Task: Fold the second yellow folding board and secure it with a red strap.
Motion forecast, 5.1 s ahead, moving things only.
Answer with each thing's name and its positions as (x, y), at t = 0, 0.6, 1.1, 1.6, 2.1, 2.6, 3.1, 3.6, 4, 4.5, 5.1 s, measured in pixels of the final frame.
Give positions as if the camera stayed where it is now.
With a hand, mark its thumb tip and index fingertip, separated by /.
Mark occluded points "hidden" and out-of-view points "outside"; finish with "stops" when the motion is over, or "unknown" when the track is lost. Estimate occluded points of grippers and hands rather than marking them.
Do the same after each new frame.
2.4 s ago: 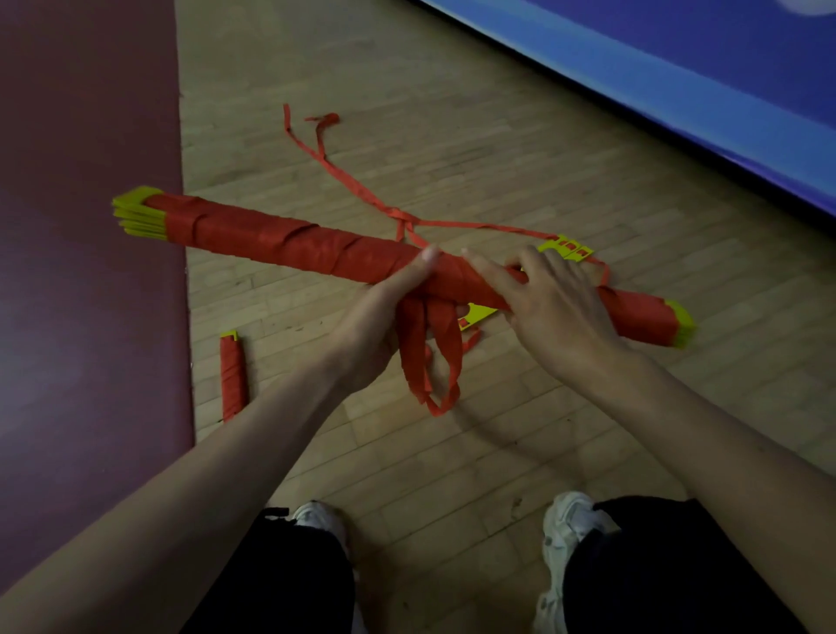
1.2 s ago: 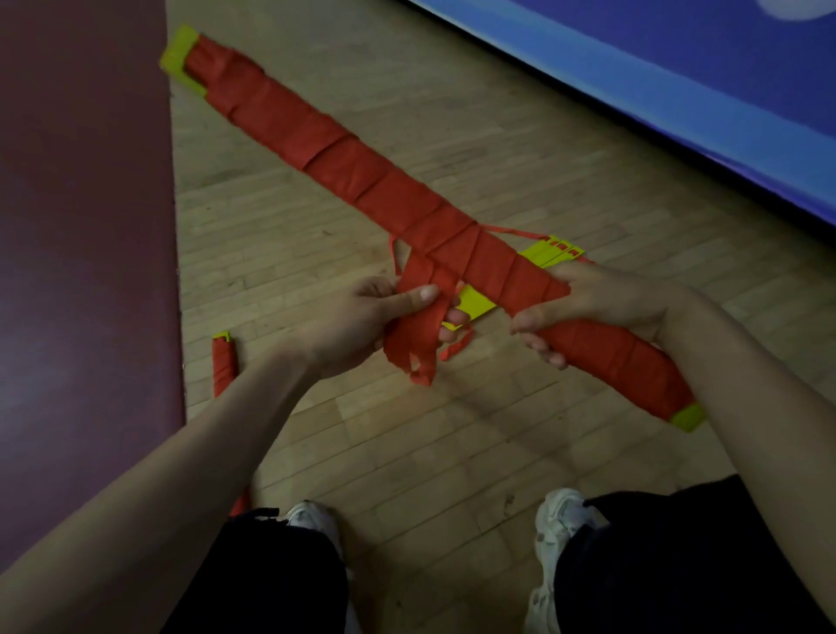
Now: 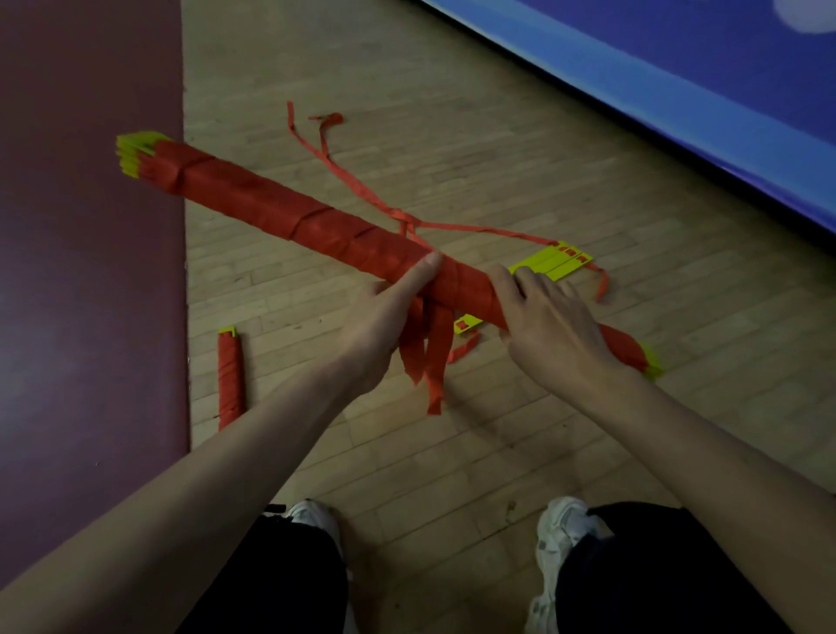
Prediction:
yellow folding board bundle wrapped in red strap: (392, 256) (399, 254) (414, 265) (447, 268) (397, 282) (376, 277) (390, 270) (441, 237) (429, 286) (375, 261) (378, 249)
left hand: (443, 251)/(448, 284) (447, 277)/(455, 290) (435, 277)/(458, 305) (449, 335)/(462, 359) (447, 327)/(467, 337) (429, 283)/(444, 310) (451, 308)/(469, 320) (452, 322)/(471, 337) (461, 331)/(480, 346) (447, 306)/(473, 310) (459, 295)/(470, 302)
right hand: (514, 333)/(500, 272) (486, 351)/(497, 327) (499, 355)/(509, 356) (498, 342)/(510, 338) (475, 335)/(493, 293) (481, 351)/(471, 279) (500, 398)/(495, 375) (507, 351)/(519, 332) (485, 350)/(512, 314) (514, 326)/(498, 276) (513, 378)/(505, 359)

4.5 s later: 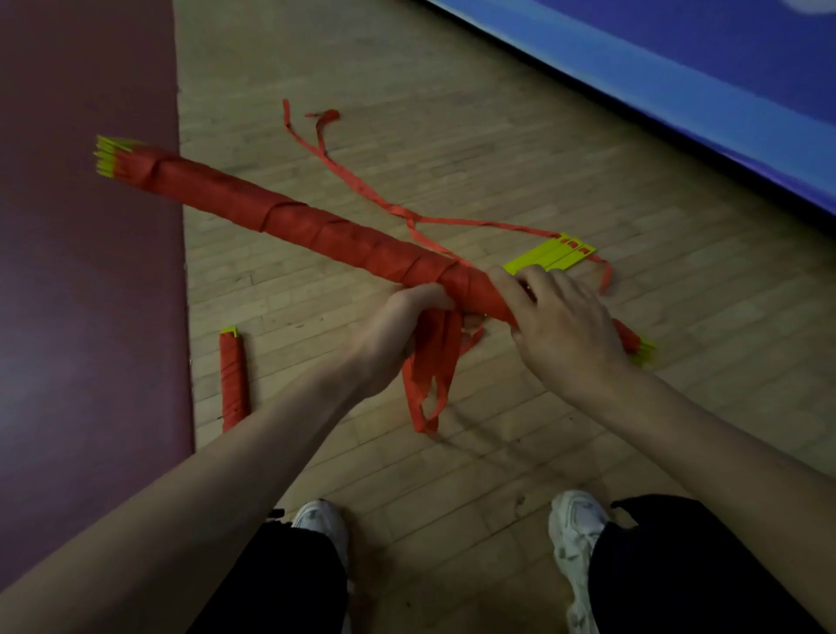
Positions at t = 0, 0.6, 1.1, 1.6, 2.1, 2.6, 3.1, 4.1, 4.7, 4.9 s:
yellow folding board bundle wrapped in red strap: (379, 254) (382, 241) (416, 218) (414, 260) (348, 254) (350, 231) (403, 222) (345, 251) (314, 227) (319, 218)
left hand: (454, 297)/(481, 301) (467, 286)/(478, 293) (458, 302)/(464, 292) (458, 328)/(470, 326) (455, 270)/(465, 285) (464, 288)/(481, 298) (452, 292)/(450, 296) (471, 317)/(486, 312) (453, 265)/(461, 273) (470, 278)/(473, 284)
right hand: (522, 318)/(505, 266) (525, 369)/(516, 350) (524, 341)/(529, 316) (484, 347)/(507, 295) (507, 327)/(500, 267) (530, 378)/(530, 362) (524, 349)/(538, 331) (526, 336)/(539, 285) (492, 335)/(499, 276) (514, 345)/(520, 324)

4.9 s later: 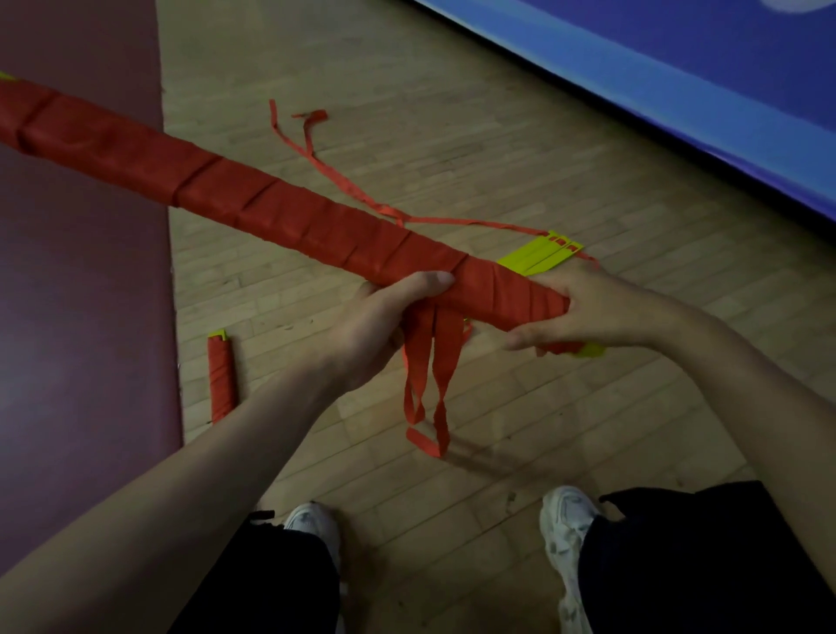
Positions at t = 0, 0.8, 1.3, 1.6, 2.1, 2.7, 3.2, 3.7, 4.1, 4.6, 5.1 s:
yellow folding board bundle wrapped in red strap: (300, 220) (334, 163) (352, 226) (342, 256) (328, 248) (319, 184) (341, 163) (335, 212) (305, 240) (309, 201) (364, 210)
left hand: (452, 278)/(457, 283) (450, 304)/(472, 302) (463, 313)/(479, 319) (455, 319)/(468, 323) (446, 283)/(457, 310) (462, 292)/(475, 315) (465, 316)/(483, 324) (471, 310)/(484, 331) (477, 319)/(489, 313) (462, 275)/(477, 297) (457, 273)/(474, 298)
right hand: (497, 343)/(504, 322) (514, 323)/(518, 313) (483, 323)/(510, 277) (489, 336)/(509, 289) (468, 340)/(484, 270) (498, 361)/(493, 356) (499, 327)/(507, 306) (479, 313)/(506, 279) (507, 317)/(504, 264) (496, 297)/(500, 299) (484, 300)/(495, 299)

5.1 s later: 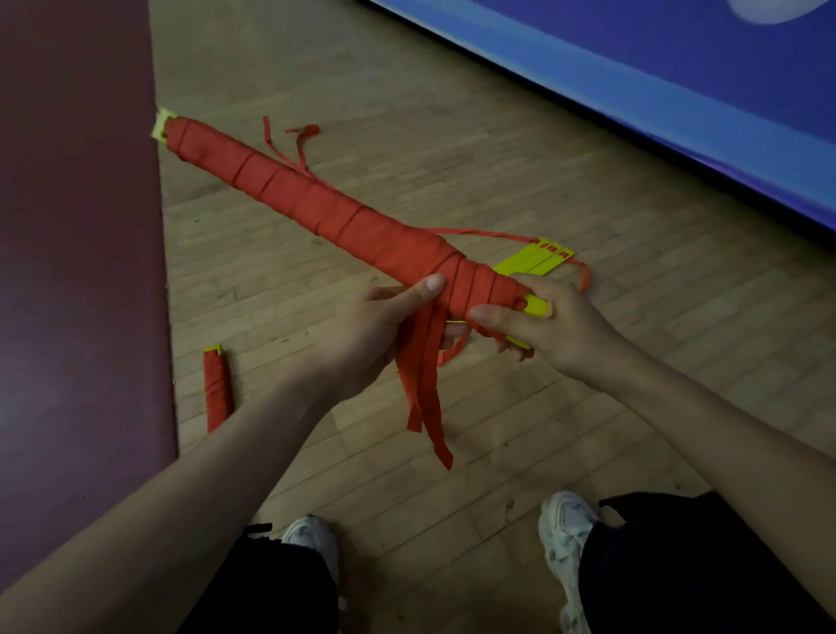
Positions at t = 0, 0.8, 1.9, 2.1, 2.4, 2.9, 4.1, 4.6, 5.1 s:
yellow folding board bundle wrapped in red strap: (350, 225) (320, 235) (270, 217) (330, 220) (428, 265) (488, 325) (557, 305) (565, 327) (536, 347)
left hand: (442, 283)/(461, 308) (446, 308)/(466, 313) (446, 286)/(449, 290) (458, 298)/(461, 298) (483, 358)/(500, 352) (471, 331)/(481, 365) (449, 296)/(435, 305) (450, 295)/(432, 275) (438, 283)/(438, 273)
right hand: (469, 309)/(479, 308) (471, 308)/(494, 281) (490, 270)/(472, 273) (489, 276)/(469, 225) (455, 296)/(435, 228) (491, 335)/(454, 302) (512, 318)/(498, 269) unknown

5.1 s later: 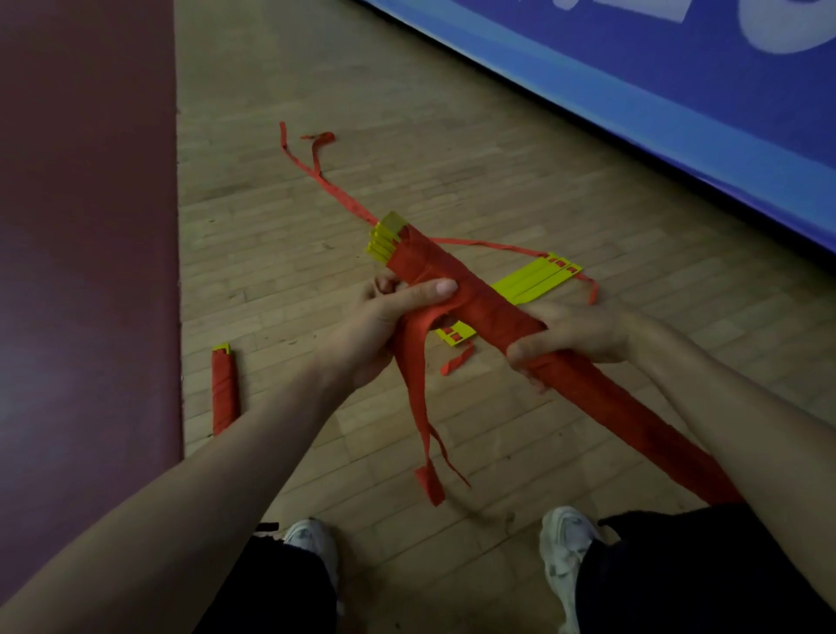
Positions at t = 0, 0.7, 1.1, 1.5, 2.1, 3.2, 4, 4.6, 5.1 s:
yellow folding board bundle wrapped in red strap: (549, 359) (546, 329) (550, 331) (567, 334) (561, 341) (542, 349) (536, 308) (578, 304) (568, 309)
left hand: (456, 293)/(455, 283) (437, 319)/(431, 316) (445, 302)/(405, 291) (448, 267)/(427, 293) (419, 255)/(406, 270) (432, 252)/(432, 267) (397, 241)/(401, 256) (424, 290)/(430, 296) (434, 293)/(442, 305)
right hand: (487, 379)/(493, 359) (497, 340)/(507, 324) (527, 350)/(521, 344) (547, 338)/(510, 356) (504, 341)/(494, 274) (483, 345)/(475, 349) (494, 323)/(502, 266) (525, 313)/(524, 254) (516, 323)/(517, 293)

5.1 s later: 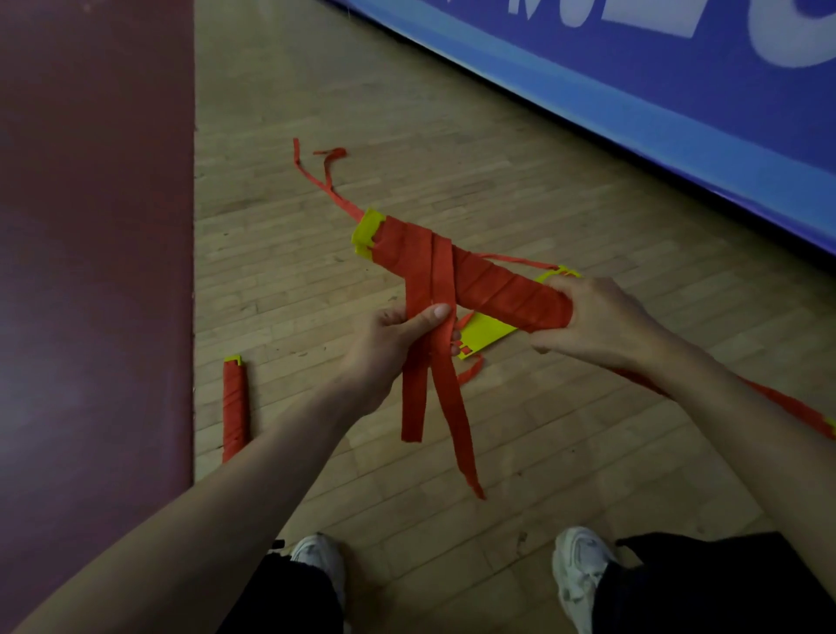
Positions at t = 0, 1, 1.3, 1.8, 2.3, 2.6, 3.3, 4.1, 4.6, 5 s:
yellow folding board bundle wrapped in red strap: (581, 327) (552, 368) (540, 359) (561, 356) (578, 345) (569, 346) (547, 357) (549, 330) (547, 338) (541, 354)
left hand: (446, 310)/(454, 322) (437, 285)/(426, 301) (423, 273)/(409, 287) (460, 307)/(426, 292) (449, 307)/(428, 304) (460, 320)/(463, 329) (465, 306)/(465, 306) (453, 308)/(457, 311) (460, 309)/(462, 314) (493, 334)/(488, 312)
right hand: (528, 340)/(529, 310) (497, 374)/(493, 379) (492, 370)/(491, 305) (513, 358)/(522, 313) (531, 347)/(538, 312) (530, 363)/(521, 325) (500, 353)/(486, 361) (497, 334)/(521, 306) (504, 343)/(511, 339) (522, 373)/(517, 378)

